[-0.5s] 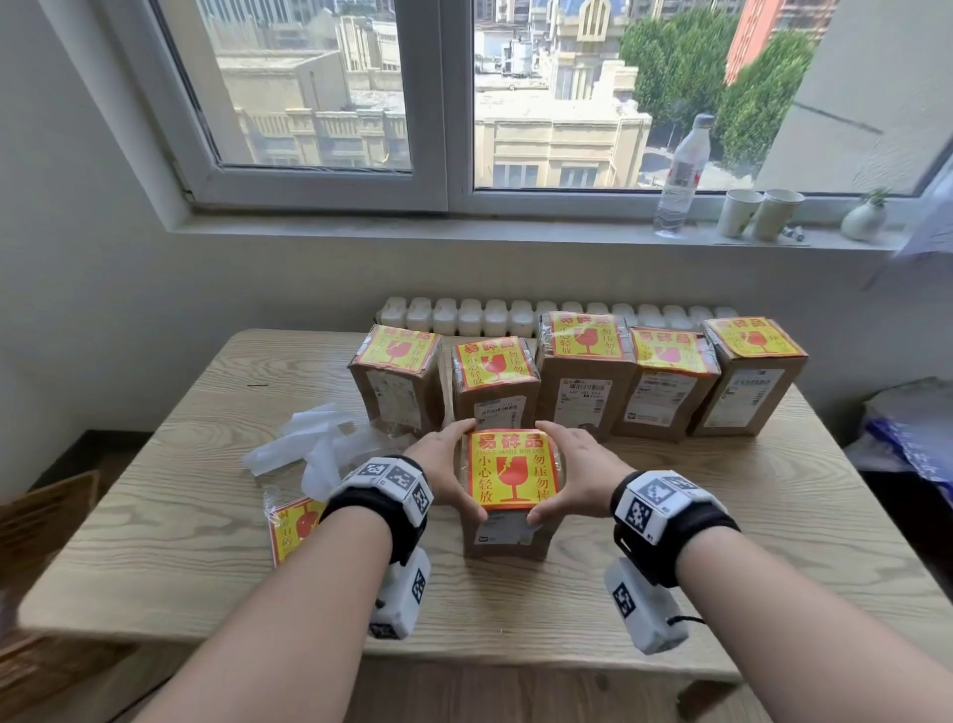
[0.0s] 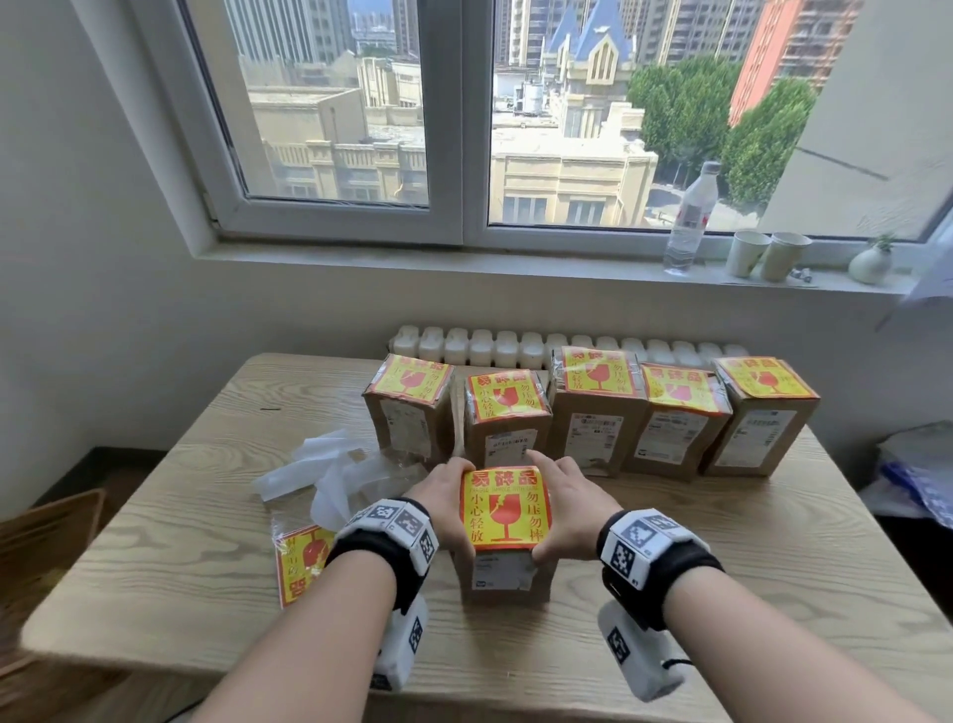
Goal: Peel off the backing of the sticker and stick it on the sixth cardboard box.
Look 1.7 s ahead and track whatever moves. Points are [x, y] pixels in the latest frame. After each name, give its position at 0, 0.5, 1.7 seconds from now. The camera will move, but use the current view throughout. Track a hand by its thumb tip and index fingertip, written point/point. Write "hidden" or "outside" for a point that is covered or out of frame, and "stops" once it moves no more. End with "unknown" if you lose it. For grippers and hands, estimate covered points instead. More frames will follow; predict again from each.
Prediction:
cardboard box with yellow fragile sticker: [505, 532] [335, 443] [333, 391]
white sticker backing papers: [331, 476] hidden [346, 532]
left hand: [480, 566]/[475, 469] [312, 446]/[331, 359] [307, 406]/[327, 358]
right hand: [525, 561]/[527, 447] [351, 433]/[381, 344] [336, 495]/[338, 478]

